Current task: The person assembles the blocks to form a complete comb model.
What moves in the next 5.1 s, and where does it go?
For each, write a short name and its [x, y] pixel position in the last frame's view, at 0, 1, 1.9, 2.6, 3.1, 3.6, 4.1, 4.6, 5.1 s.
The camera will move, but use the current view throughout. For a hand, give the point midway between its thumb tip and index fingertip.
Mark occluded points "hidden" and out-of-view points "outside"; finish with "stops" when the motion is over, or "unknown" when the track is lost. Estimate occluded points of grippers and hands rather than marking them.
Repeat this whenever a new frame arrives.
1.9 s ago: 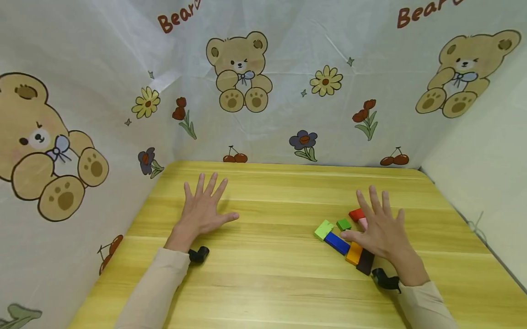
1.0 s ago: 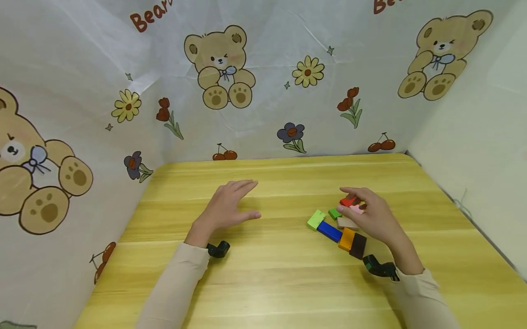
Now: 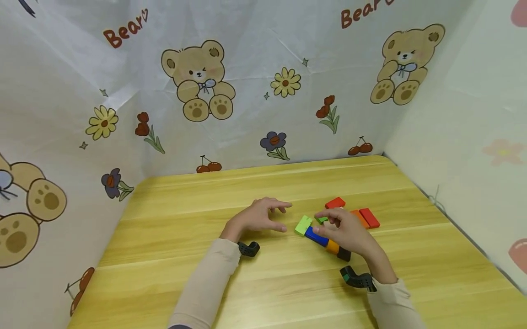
lime green block: [304, 225] [304, 225] [295, 221] [264, 203] [245, 197] [233, 194] [231, 195] [229, 197] [229, 200]
blue block: [317, 237] [317, 237] [314, 234] [295, 217] [270, 211] [252, 212] [240, 216] stops
left hand: [293, 218] [305, 225] [297, 222] [266, 206] [247, 200] [235, 196] [233, 197] [232, 199] [230, 201]
right hand: [318, 226] [321, 240] [319, 238] [299, 222] [274, 214] [255, 215] [243, 219] [241, 219] [238, 221]

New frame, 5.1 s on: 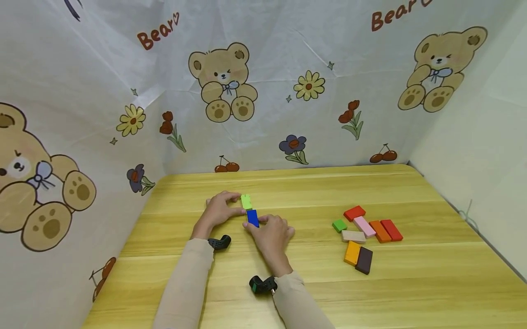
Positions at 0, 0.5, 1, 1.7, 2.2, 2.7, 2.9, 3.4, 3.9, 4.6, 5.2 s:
left hand: [247, 203] [248, 203] [247, 201] [250, 209] [253, 214] stops
right hand: [254, 223] [253, 225] [252, 225] [262, 215] [290, 209] [328, 211] [339, 217] [355, 245] [359, 259] [357, 257] [354, 256]

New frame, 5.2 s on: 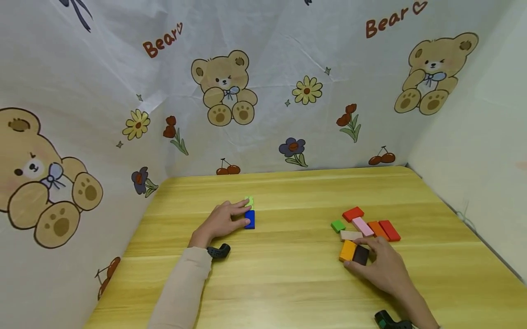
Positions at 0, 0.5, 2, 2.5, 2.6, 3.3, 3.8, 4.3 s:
yellow-orange block: [348, 250] [338, 245] [255, 230] [252, 232] [251, 233] [250, 236] stops
right hand: [352, 255] [343, 249] [258, 233] [255, 235] stops

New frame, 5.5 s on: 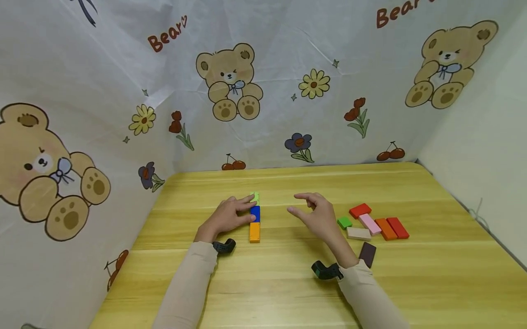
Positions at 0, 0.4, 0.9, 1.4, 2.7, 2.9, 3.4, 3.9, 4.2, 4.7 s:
small green block: [344, 222] [344, 222] [344, 222] [344, 222] [342, 222] [342, 222] [340, 222] [331, 219] [324, 216] [311, 220]
right hand: [294, 204] [318, 201] [341, 208] [346, 219] [345, 225] [345, 225] [344, 225] [334, 223] [328, 220] [313, 223]

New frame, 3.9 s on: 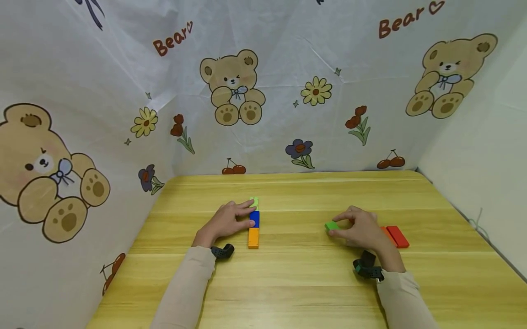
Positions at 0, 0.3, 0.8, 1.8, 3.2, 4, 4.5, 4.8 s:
small green block: [332, 226] [325, 222] [311, 226] [273, 238] [254, 250] stops
right hand: [335, 229] [328, 226] [314, 229] [275, 242] [254, 253] [255, 255] [260, 246] [272, 238]

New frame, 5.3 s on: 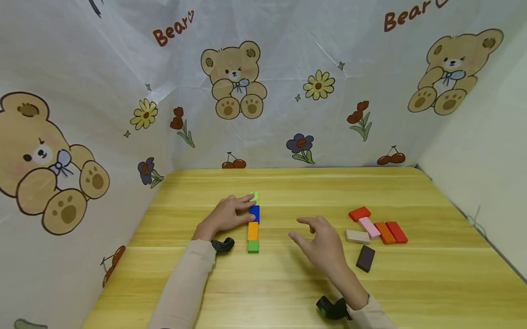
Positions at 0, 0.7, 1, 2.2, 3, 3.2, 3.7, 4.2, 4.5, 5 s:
dark brown block: [366, 259] [366, 259] [366, 259] [366, 259] [366, 257] [365, 257] [358, 255] [350, 248] [340, 241] [316, 229]
right hand: [296, 228] [335, 234] [353, 240] [365, 258] [369, 259] [367, 259] [360, 256] [351, 249] [341, 243] [318, 232]

